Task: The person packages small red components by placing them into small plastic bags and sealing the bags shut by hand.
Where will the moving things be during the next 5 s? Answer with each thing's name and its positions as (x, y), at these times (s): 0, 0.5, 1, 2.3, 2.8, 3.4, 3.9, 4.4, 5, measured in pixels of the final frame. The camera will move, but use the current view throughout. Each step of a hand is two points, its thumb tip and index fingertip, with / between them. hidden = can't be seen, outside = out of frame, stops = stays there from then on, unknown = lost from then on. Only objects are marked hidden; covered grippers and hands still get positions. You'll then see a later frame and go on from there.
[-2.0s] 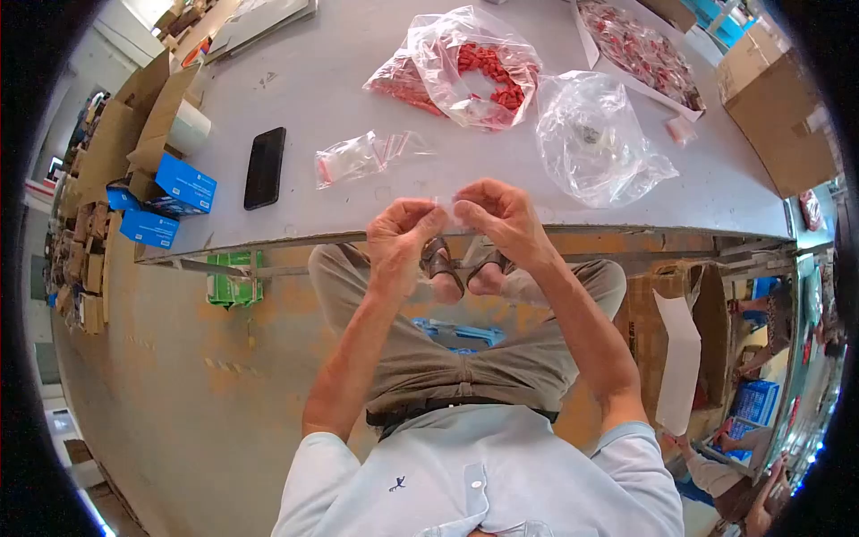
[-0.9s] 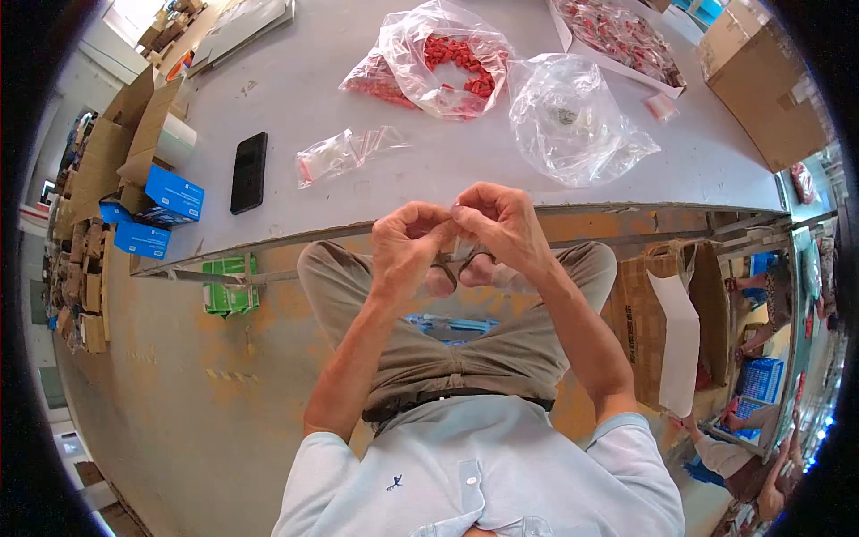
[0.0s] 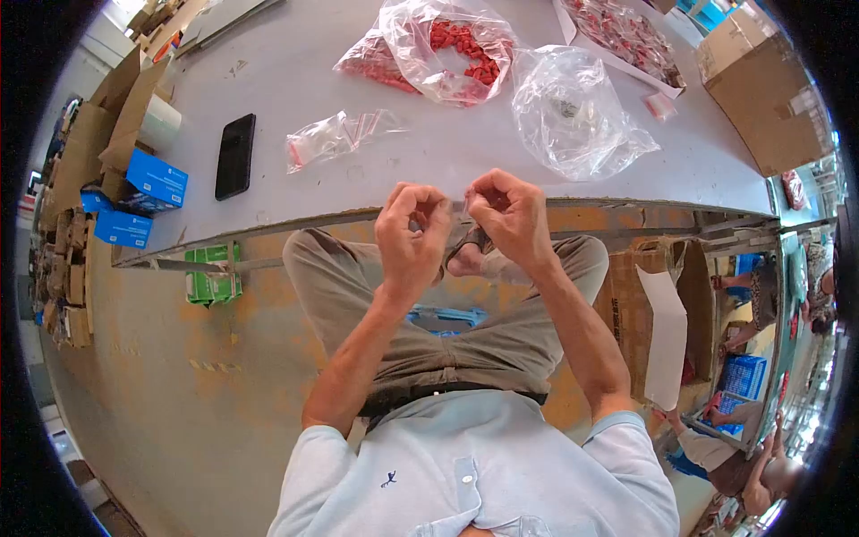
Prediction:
small clear zip bag: (458, 208) (456, 209) (452, 206) (450, 202) (463, 198) (470, 206) (474, 202) (483, 149) (478, 138)
left hand: (442, 205)/(441, 205) (449, 214)/(447, 205) (446, 213)/(444, 210) (448, 207)/(446, 203) (448, 190)/(445, 190) (463, 217)/(466, 204) (465, 214)/(470, 211) (462, 170)/(461, 164) (460, 155)/(458, 150)
right hand: (474, 196)/(470, 196) (466, 202)/(460, 202) (463, 204)/(459, 202) (461, 200)/(455, 196) (481, 198)/(475, 198) (483, 202)/(481, 197) (499, 207)/(491, 211) (582, 96)/(577, 93) (570, 113)/(569, 109)

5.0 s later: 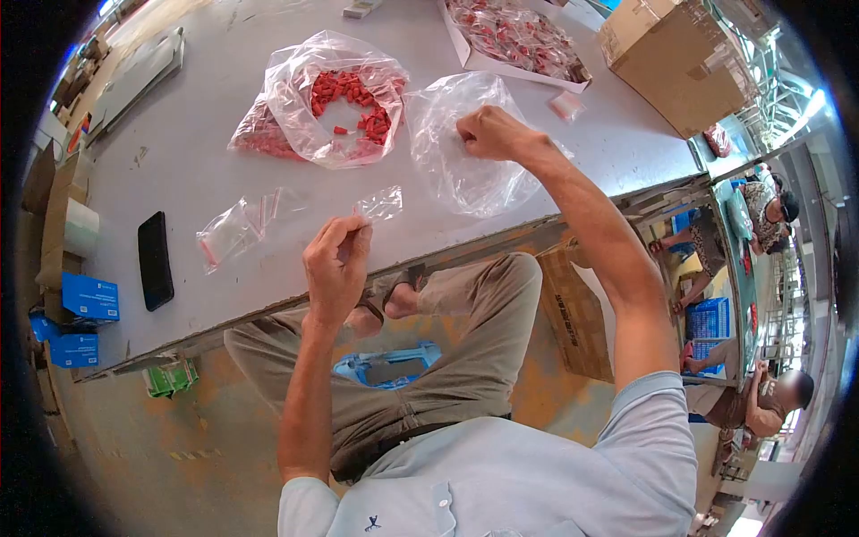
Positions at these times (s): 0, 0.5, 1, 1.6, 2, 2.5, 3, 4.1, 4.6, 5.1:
small clear zip bag: (378, 205) (377, 209) (378, 213) (381, 212) (379, 217) (363, 216) (346, 224) (353, 244) (348, 234) (325, 224)
small metal screws: hidden hidden hidden hidden (480, 129) (389, 192) (359, 221) (356, 238) hidden hidden
left hand: (364, 228)/(361, 223) (366, 229)/(363, 224) (366, 230)/(363, 225) (369, 230)/(366, 225) (367, 234)/(365, 227) (355, 233)/(353, 223) (346, 243)/(343, 239) (359, 266)/(358, 259) (348, 250)/(349, 240) (325, 241)/(324, 234)
right hand: (472, 144)/(470, 140) (483, 127)/(476, 126) (480, 138)/(473, 135) (471, 141)/(474, 135) (476, 120)/(479, 124) (397, 174)/(392, 185) (356, 203)/(353, 211) (356, 231)/(355, 233) (360, 229)/(349, 217) (381, 207)/(377, 200)

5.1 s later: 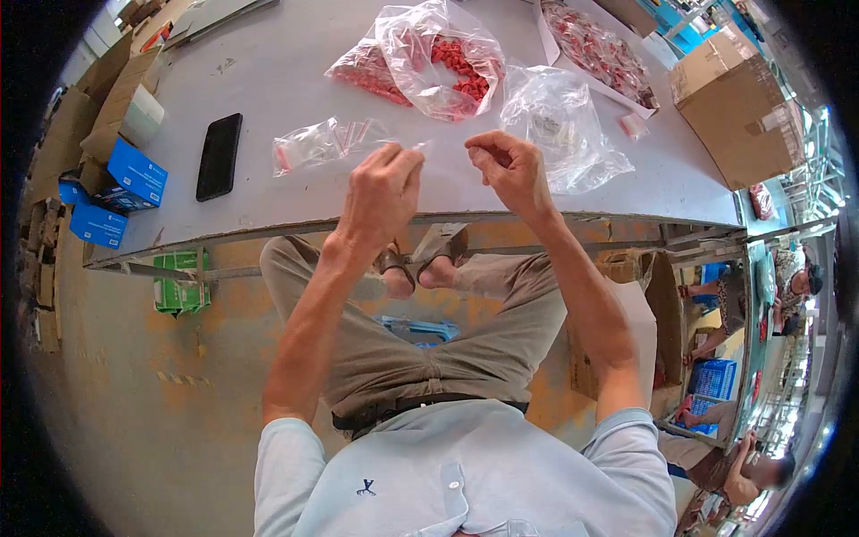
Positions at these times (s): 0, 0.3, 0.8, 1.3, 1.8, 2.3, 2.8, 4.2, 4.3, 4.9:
small clear zip bag: (421, 149) (388, 128) (266, 131) (374, 149) (425, 153) (410, 135) (421, 155) (366, 122) (366, 121) (398, 133)
left hand: (417, 164)/(418, 158) (376, 139)/(376, 132) (256, 150)/(256, 145) (361, 169)/(363, 161) (418, 167)/(421, 161) (395, 150)/(399, 145) (410, 162)/(412, 155) (357, 142)/(356, 138) (357, 141)/(354, 137) (396, 153)/(397, 145)
right hand: (473, 152)/(469, 146) (460, 162)/(457, 155) (421, 159)/(414, 153) (523, 134)/(516, 123) (476, 146)/(474, 140) (468, 139)/(464, 130) (418, 131)/(417, 123) (394, 129)/(400, 127) (395, 128)/(401, 127) (418, 134)/(419, 134)

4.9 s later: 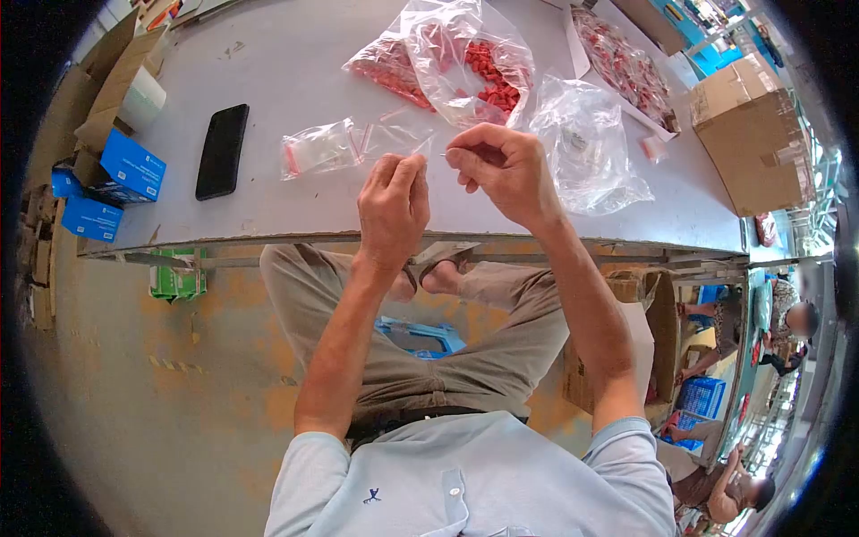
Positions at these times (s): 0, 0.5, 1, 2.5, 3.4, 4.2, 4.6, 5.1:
right hand: (449, 154)/(450, 152) (454, 121)/(456, 118) (501, 66)/(489, 58) (425, 63)/(427, 49) (472, 78)/(468, 31) (496, 66)/(488, 65) (473, 92)/(470, 87) (450, 147)/(456, 140)

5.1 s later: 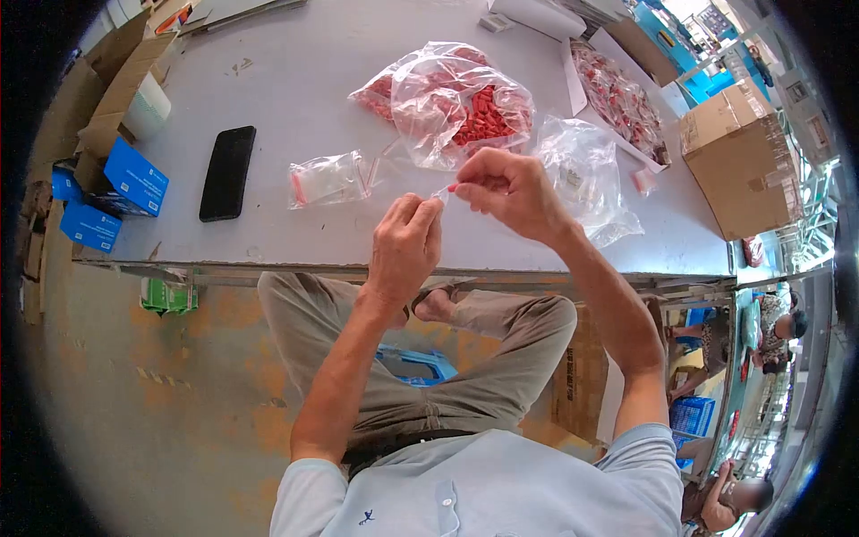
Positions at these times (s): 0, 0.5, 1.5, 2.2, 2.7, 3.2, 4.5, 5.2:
small clear zip bag: (439, 197) (449, 210) (443, 195) (446, 204) (448, 218) (448, 229) (440, 229) (448, 230)
small red component: (452, 188) (449, 192) (443, 199) (444, 216) (444, 227) (441, 232) (433, 232) (444, 232)
small red component: hidden hidden (458, 177) (455, 210) (453, 232) (449, 239) (442, 238) (453, 238)
right hand: (458, 190)/(464, 183) (451, 199)/(455, 198) (463, 170)/(465, 163) (450, 200)/(451, 192) (453, 202)/(450, 203) (454, 213)/(447, 208) (454, 208)/(449, 203) (447, 217)/(441, 211)

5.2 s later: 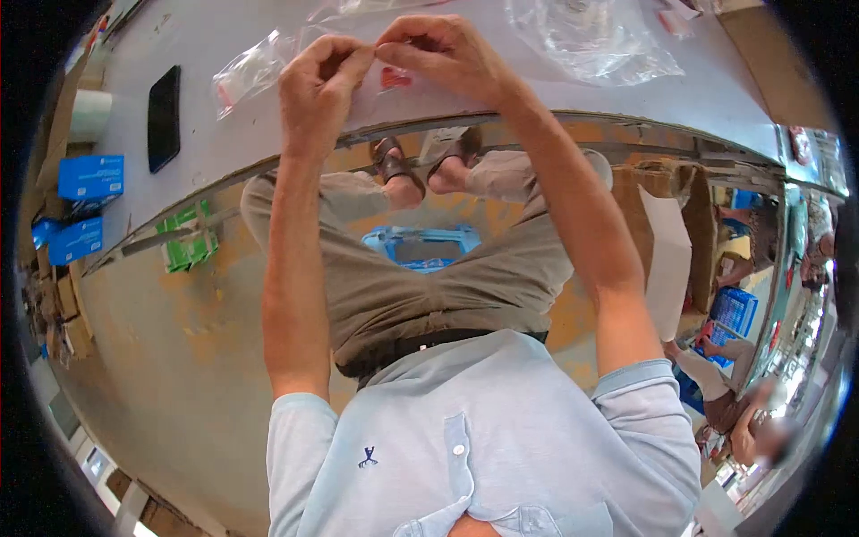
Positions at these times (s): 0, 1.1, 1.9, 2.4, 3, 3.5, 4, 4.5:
small clear zip bag: (392, 72) outside hidden hidden hidden hidden hidden hidden
small clear zip bag: (316, 38) (316, 38) (316, 38) (316, 38) (316, 38) (376, 54) (448, 105) (441, 101)
left hand: (364, 48)/(366, 50) (365, 49)/(365, 54) (365, 50)/(363, 58) (401, 74)/(387, 80) (300, 103)/(286, 92) (308, 94)/(291, 69) (343, 112)/(340, 88) (419, 105)/(419, 93)
right hand: (382, 56)/(376, 54) outside unknown

